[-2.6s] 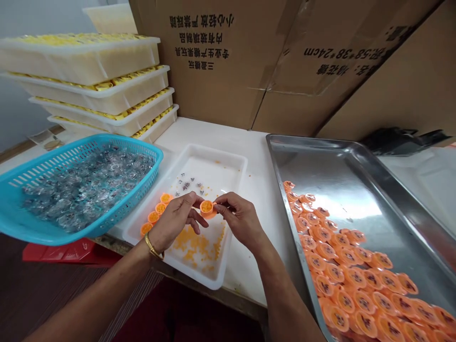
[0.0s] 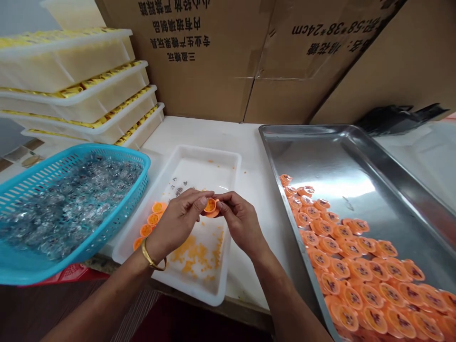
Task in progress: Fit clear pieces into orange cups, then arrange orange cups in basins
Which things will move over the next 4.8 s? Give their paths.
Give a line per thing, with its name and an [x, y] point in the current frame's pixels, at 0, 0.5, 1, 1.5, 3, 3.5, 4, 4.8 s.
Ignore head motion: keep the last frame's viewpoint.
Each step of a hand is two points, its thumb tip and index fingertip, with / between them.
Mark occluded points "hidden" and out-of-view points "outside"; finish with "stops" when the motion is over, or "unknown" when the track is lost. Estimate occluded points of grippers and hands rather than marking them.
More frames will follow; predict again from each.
orange plastic cup: [210, 206] [217, 200] [216, 200] [217, 202] [213, 205] [216, 201] [219, 197] [222, 199]
small clear plastic piece: hidden [203, 194] [200, 197] [216, 200] [213, 203] hidden hidden hidden
left hand: [208, 198]/[217, 194] [204, 197]/[202, 184] [196, 199]/[196, 197] [212, 205]/[219, 204] [217, 198]/[216, 194] unknown
right hand: [216, 201]/[212, 201] [224, 194]/[220, 195] [222, 195]/[218, 194] [223, 196]/[219, 195] [223, 201]/[218, 199] unknown

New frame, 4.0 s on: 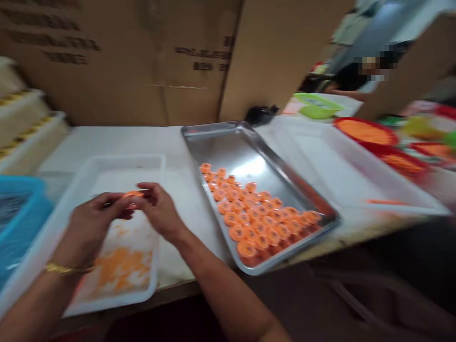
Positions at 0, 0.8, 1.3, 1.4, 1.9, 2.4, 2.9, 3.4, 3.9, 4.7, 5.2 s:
orange plastic cup: [133, 197] [130, 197] [247, 174] [242, 179] hidden hidden hidden hidden hidden hidden hidden
orange plastic cup: hidden hidden hidden hidden hidden hidden [67, 270] [68, 271] [75, 266] [107, 228] [118, 222]
right hand: [131, 199]/[136, 187] [129, 196]/[131, 190] [246, 168]/[248, 167] [244, 172]/[245, 175] [177, 209]/[174, 205] [86, 275]/[86, 265] [73, 271]/[74, 258] [79, 268]/[74, 266] [85, 256]/[80, 255] [115, 225]/[119, 224] [126, 219]/[128, 219]

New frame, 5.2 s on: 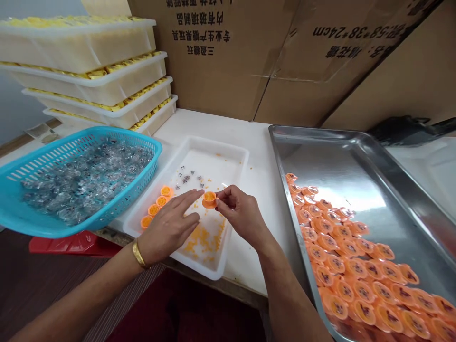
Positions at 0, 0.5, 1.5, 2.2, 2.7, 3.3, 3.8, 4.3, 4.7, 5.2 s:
left hand: [194, 220]/[195, 224] [195, 203]/[203, 193] [199, 197]/[197, 187] [194, 197]/[194, 197] [204, 197]/[207, 199] [207, 191]/[210, 189] [209, 193]/[213, 194] [208, 191]/[207, 190] [208, 195]/[207, 195] [206, 194]/[205, 196]
right hand: [217, 200]/[217, 200] [212, 204]/[214, 203] [219, 197]/[223, 196] [210, 199]/[213, 200] [211, 198]/[213, 199] [212, 197]/[214, 199] [212, 195]/[217, 185] [208, 198]/[210, 195] [205, 202]/[207, 196] [203, 203]/[205, 199]

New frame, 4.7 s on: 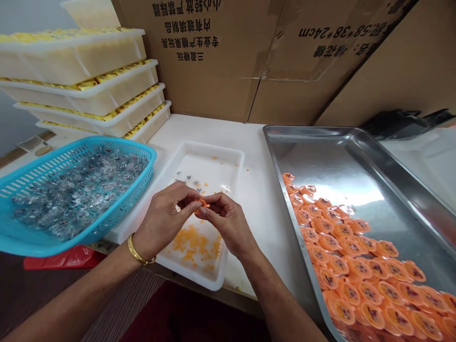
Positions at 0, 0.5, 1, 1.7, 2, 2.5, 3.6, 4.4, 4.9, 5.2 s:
orange plastic cup: [201, 206] [199, 208] [196, 209] [199, 205] [198, 206] [198, 208] [207, 206] [194, 212] [213, 223] [220, 225]
left hand: [202, 202]/[201, 202] [201, 201]/[200, 203] [200, 199]/[199, 199] [202, 204]/[203, 194] [202, 205]/[203, 195] [202, 210]/[205, 202] [208, 223]/[214, 200] [197, 219]/[196, 210] [219, 234]/[217, 216] [220, 237]/[219, 219]
right hand: [199, 209]/[201, 202] [197, 211]/[200, 206] [197, 210]/[198, 204] [205, 201]/[203, 202] [204, 202]/[201, 201] [203, 203]/[201, 202] [210, 201]/[211, 203] [199, 215]/[201, 204] [222, 227]/[218, 213] [226, 231]/[224, 211]

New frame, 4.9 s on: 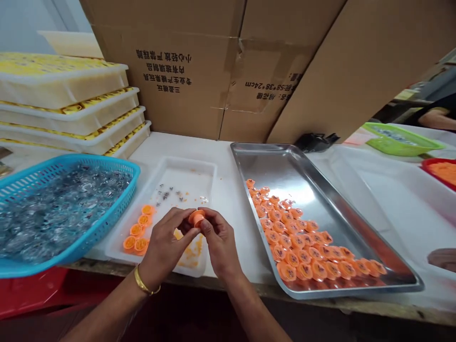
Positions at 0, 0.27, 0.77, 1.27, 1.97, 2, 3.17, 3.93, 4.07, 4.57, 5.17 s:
orange plastic cup: [197, 219] [202, 219] [276, 182] [278, 193] hidden hidden hidden hidden hidden hidden hidden
orange plastic cup: [141, 245] [141, 245] [141, 245] [141, 245] [141, 245] [141, 245] [180, 217] [190, 220] [188, 222] [184, 210] [189, 210]
left hand: [201, 226]/[199, 213] [202, 227]/[201, 215] [206, 220]/[203, 205] [175, 205]/[179, 204] [180, 200]/[181, 204] [179, 200]/[180, 204] [166, 236]/[184, 218] [167, 233]/[187, 214] [165, 234]/[185, 217] [169, 214]/[173, 208] [170, 210]/[169, 202]
right hand: [203, 219]/[200, 211] [206, 222]/[204, 209] [275, 185]/[275, 181] [278, 185]/[278, 189] [173, 242]/[167, 235] [170, 244]/[163, 236] [188, 219]/[191, 222] [193, 223]/[199, 223] [192, 223]/[199, 224] [189, 213]/[195, 215] [197, 206]/[197, 207]

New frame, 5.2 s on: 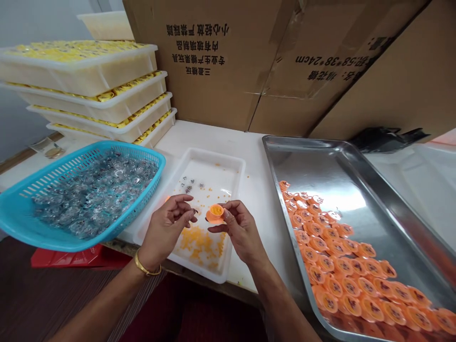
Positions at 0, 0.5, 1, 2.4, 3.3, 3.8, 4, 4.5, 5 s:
orange plastic cup: [215, 214] [209, 223] [204, 227] [205, 223] [215, 218] [224, 220] [223, 221] [243, 233] hidden
small clear plastic piece: [195, 211] [198, 217] [198, 217] [205, 220] [213, 216] [224, 216] [222, 216] hidden hidden
left hand: [195, 211]/[193, 200] [196, 217]/[199, 205] [198, 216]/[199, 194] [207, 220]/[205, 218] [216, 224]/[210, 217] [220, 214]/[220, 225] [217, 211]/[219, 225] [237, 231]/[228, 222] [220, 224]/[219, 220]
right hand: [225, 210]/[223, 210] [216, 217]/[216, 218] [211, 222]/[211, 223] [209, 221]/[208, 219] [215, 220]/[219, 206] [230, 215]/[222, 213] [230, 214]/[222, 213] [247, 227]/[245, 213] unknown

